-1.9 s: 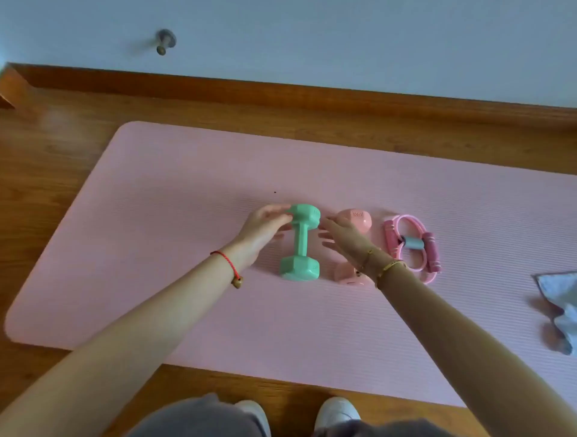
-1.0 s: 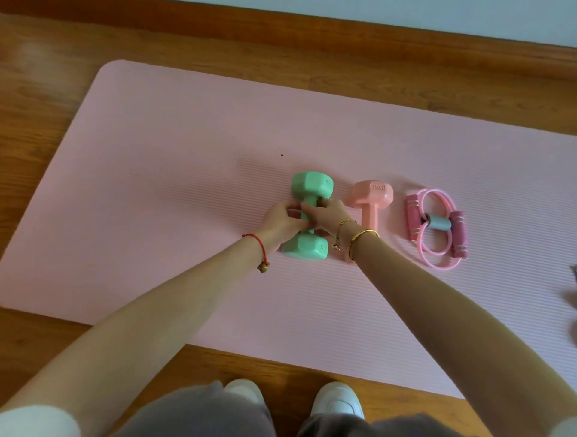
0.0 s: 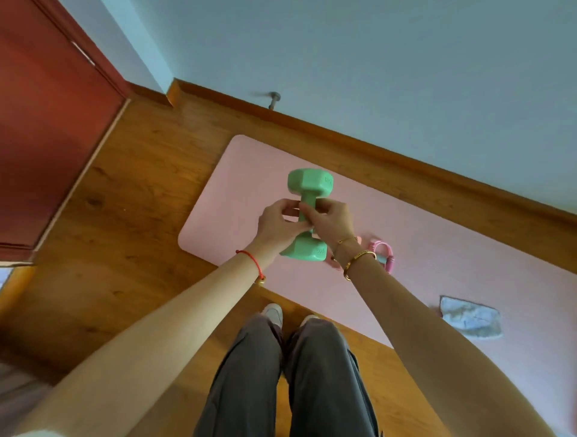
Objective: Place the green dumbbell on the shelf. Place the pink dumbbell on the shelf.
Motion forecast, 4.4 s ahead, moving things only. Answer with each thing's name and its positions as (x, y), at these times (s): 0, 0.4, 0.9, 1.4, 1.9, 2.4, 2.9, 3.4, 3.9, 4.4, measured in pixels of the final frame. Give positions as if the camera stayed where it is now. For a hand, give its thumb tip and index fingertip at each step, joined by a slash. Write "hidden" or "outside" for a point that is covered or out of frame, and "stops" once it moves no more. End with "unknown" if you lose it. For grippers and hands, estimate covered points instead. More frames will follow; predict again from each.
green dumbbell: (307, 214) (201, 231) outside outside outside outside outside outside stops
left hand: (314, 220)/(302, 207) (215, 240)/(198, 220) outside outside outside outside outside outside outside unknown
right hand: (300, 204)/(301, 209) (183, 213)/(190, 220) outside outside outside outside outside outside outside unknown

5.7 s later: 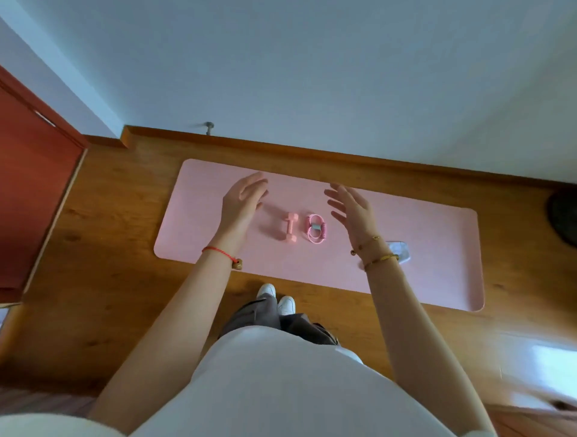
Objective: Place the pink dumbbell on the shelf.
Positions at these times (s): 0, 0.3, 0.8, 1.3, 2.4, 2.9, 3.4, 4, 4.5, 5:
pink dumbbell: (291, 227) (291, 227) (291, 227) (291, 227) (292, 225) (292, 201) (274, 172) (148, 217) outside outside
left hand: (264, 184)/(262, 176) (282, 182)/(280, 177) (282, 188)/(282, 184) (283, 213)/(282, 210) (296, 237)/(293, 227) (297, 214)/(293, 203) (286, 192)/(279, 179) (158, 234)/(147, 229) outside outside
right hand: (341, 188)/(330, 187) (357, 191)/(347, 190) (333, 197)/(327, 198) (304, 214)/(303, 220) (290, 220)/(289, 229) (289, 196)/(288, 205) (269, 169)/(268, 177) (143, 213)/(145, 220) outside outside

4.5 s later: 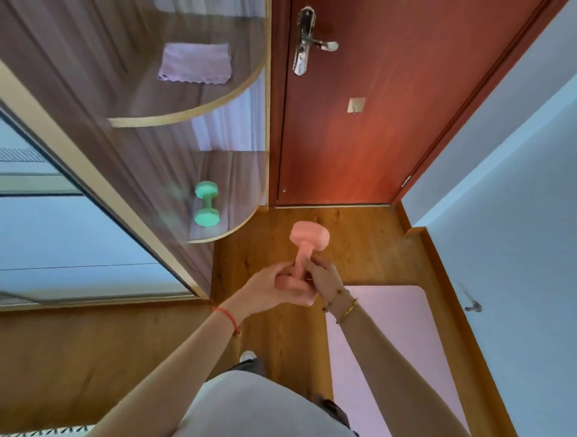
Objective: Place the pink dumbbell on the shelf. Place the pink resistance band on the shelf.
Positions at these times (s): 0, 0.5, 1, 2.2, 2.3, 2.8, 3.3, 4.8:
pink dumbbell: (303, 262) (242, 207) (236, 195) (228, 199) (228, 197) (229, 196) (229, 196) hidden
left hand: (311, 291)/(306, 272) (253, 219)/(248, 217) (231, 208)/(224, 212) (228, 225)/(221, 213) (228, 225)/(223, 212) (235, 209)/(233, 206) (256, 196)/(265, 196) outside
right hand: (302, 258)/(296, 262) (244, 209)/(240, 214) (241, 198)/(236, 201) (228, 194)/(228, 205) (229, 194)/(229, 201) (246, 193)/(243, 197) (291, 196)/(283, 195) outside

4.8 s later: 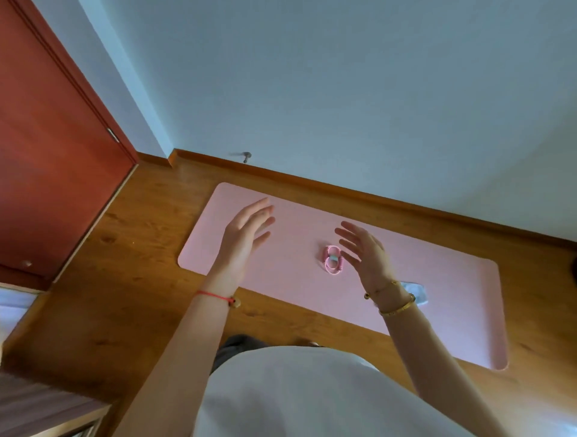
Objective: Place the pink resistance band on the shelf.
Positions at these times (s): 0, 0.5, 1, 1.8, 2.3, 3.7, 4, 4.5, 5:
pink resistance band: (333, 259) (333, 259) (333, 259) (333, 259) (336, 258) (343, 243) (349, 236) (350, 209) (277, 201)
left hand: (265, 209)/(270, 199) (351, 243)/(349, 237) (347, 221)/(344, 217) (332, 247)/(329, 243) (331, 260)/(333, 256) (341, 244)/(344, 240) (346, 235)/(348, 231) (344, 206)/(346, 204) (266, 198)/(263, 198)
right hand: (357, 228)/(341, 225) (416, 265)/(405, 260) (402, 251)/(395, 249) (353, 253)/(356, 254) (339, 263)/(345, 256) (347, 244)/(346, 244) (355, 238)/(354, 237) (360, 208)/(359, 207) (287, 186)/(287, 189)

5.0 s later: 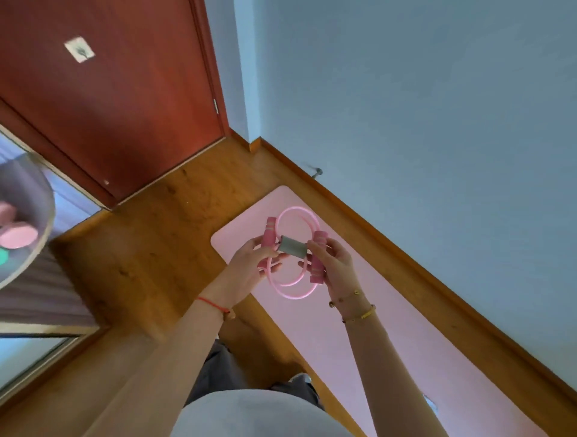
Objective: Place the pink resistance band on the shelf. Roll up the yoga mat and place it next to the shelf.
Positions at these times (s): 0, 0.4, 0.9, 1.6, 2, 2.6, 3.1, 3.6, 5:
pink resistance band: (294, 250) (145, 215) (24, 212) outside outside outside outside outside hidden
left hand: (278, 245)/(280, 240) (122, 217)/(128, 209) outside outside outside outside outside outside (392, 330)/(401, 326)
right hand: (310, 241)/(312, 241) (153, 213)/(168, 203) (27, 205)/(37, 201) outside (3, 164)/outside (16, 168)/(12, 172) (12, 132)/(9, 138) (52, 135)/(45, 136) (473, 416)/(461, 392)

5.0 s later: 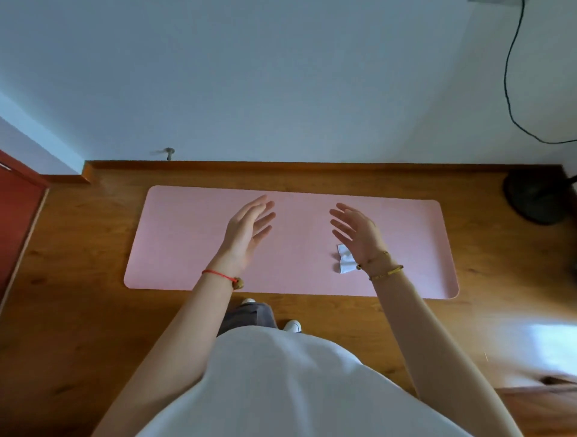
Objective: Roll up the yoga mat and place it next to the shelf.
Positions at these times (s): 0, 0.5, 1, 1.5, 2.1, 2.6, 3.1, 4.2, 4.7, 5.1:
light blue cloth: (353, 258) (353, 258) (353, 258) (353, 258) (358, 254) (335, 248) (288, 234) (139, 251) (104, 261) (105, 261)
left hand: (263, 204)/(269, 198) (305, 177)/(310, 176) (313, 186)/(316, 186) (329, 217)/(331, 217) (337, 246)/(340, 246) (330, 255)/(333, 240) (286, 230)/(286, 225) (138, 251)/(133, 253) (105, 262)/(91, 264) (131, 263)/(123, 261)
right hand: (346, 213)/(336, 207) (375, 206)/(367, 202) (363, 215)/(356, 212) (349, 240)/(347, 241) (352, 261)/(358, 256) (339, 246)/(335, 247) (297, 228)/(293, 225) (193, 232)/(191, 231) (157, 238)/(156, 237) (147, 247)/(147, 247)

